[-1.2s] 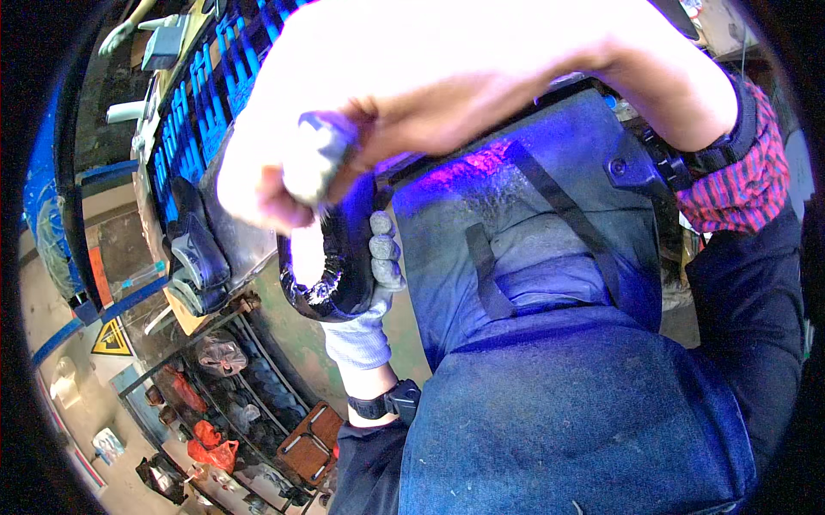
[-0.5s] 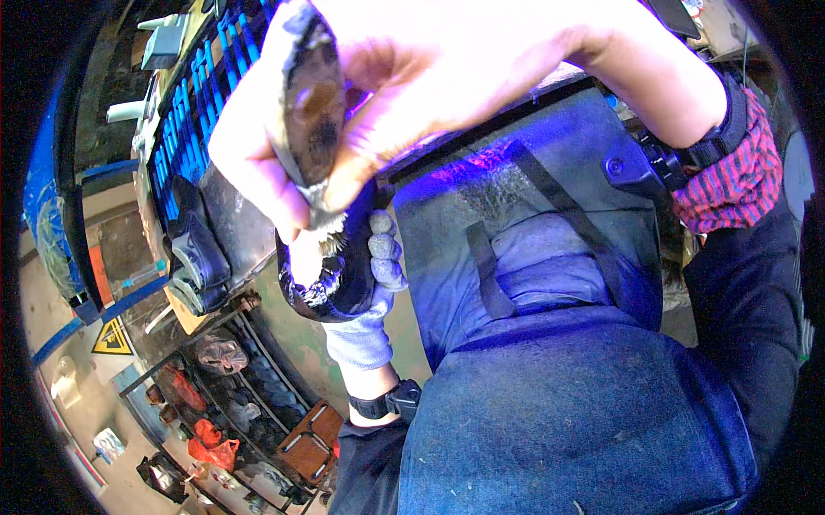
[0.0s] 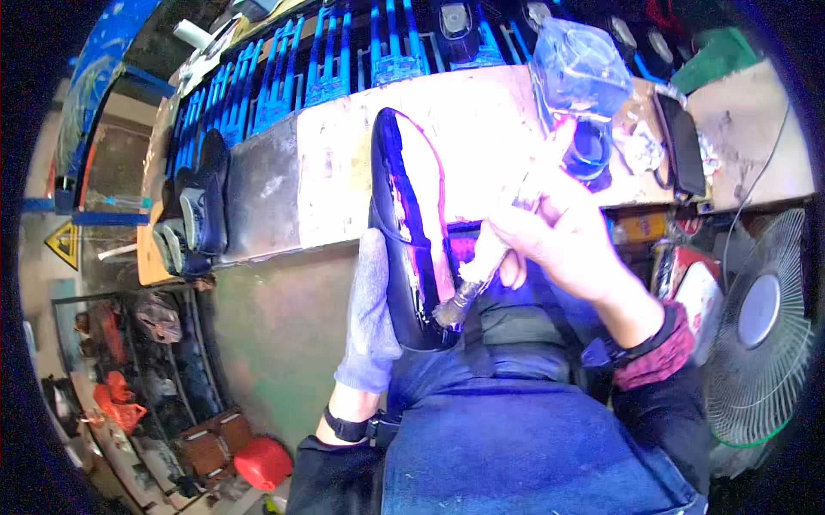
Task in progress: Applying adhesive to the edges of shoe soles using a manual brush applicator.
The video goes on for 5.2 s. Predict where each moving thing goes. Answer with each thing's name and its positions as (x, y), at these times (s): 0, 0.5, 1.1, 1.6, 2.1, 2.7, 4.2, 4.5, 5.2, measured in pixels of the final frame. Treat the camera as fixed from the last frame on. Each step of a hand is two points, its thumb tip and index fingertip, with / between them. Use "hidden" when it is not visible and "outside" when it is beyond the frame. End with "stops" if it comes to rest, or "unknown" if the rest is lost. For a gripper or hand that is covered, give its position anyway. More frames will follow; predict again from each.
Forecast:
adhesive brush with wrapped handle: (500, 232) (492, 183) (537, 173) (523, 95) (547, 196) (620, 157) (635, 153) (540, 159) (442, 110)
black leather shoe: (412, 232) (403, 223) (393, 215) (410, 220) (361, 155) outside (399, 28) stops
black leather shoe: (208, 196) (208, 196) (208, 196) (208, 196) (208, 196) (208, 196) (405, 241) (419, 274) (422, 278)
left hand: (370, 241)/(416, 213) (386, 248)/(389, 233) (393, 263)/(378, 236) (415, 286)/(374, 245) (365, 191)/(360, 198) (407, 13)/(379, 22) (374, 203)/(373, 164) (417, 286)/(384, 249) (415, 306)/(391, 245)
right hand: (486, 216)/(482, 210) (475, 180)/(480, 175) (538, 157)/(535, 165) (517, 67)/(520, 67) (543, 188)/(546, 190) (635, 134)/(632, 143) (634, 146)/(630, 143) (548, 142)/(549, 147) (438, 95)/(443, 110)

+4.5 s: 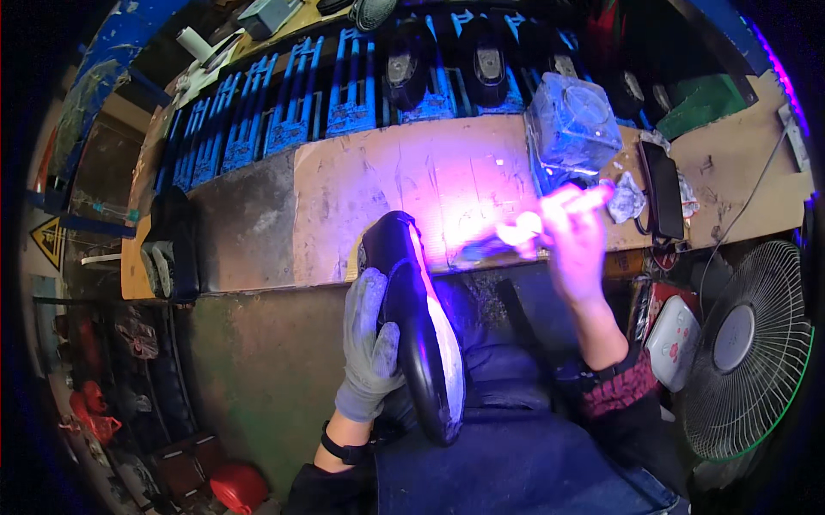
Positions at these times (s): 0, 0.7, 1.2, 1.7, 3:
adhesive brush with wrapped handle: (535, 221) (445, 165) (482, 248) (493, 278) (600, 233)
black leather shoe: (418, 324) (415, 323) (416, 326) (417, 330) (428, 339)
left hand: (415, 334)/(391, 304) (411, 351)/(389, 293) unknown
right hand: (543, 206)/(543, 210) (442, 151)/(446, 165) (467, 227)/(476, 245) (478, 258)/(485, 266) (646, 178)/(625, 203)

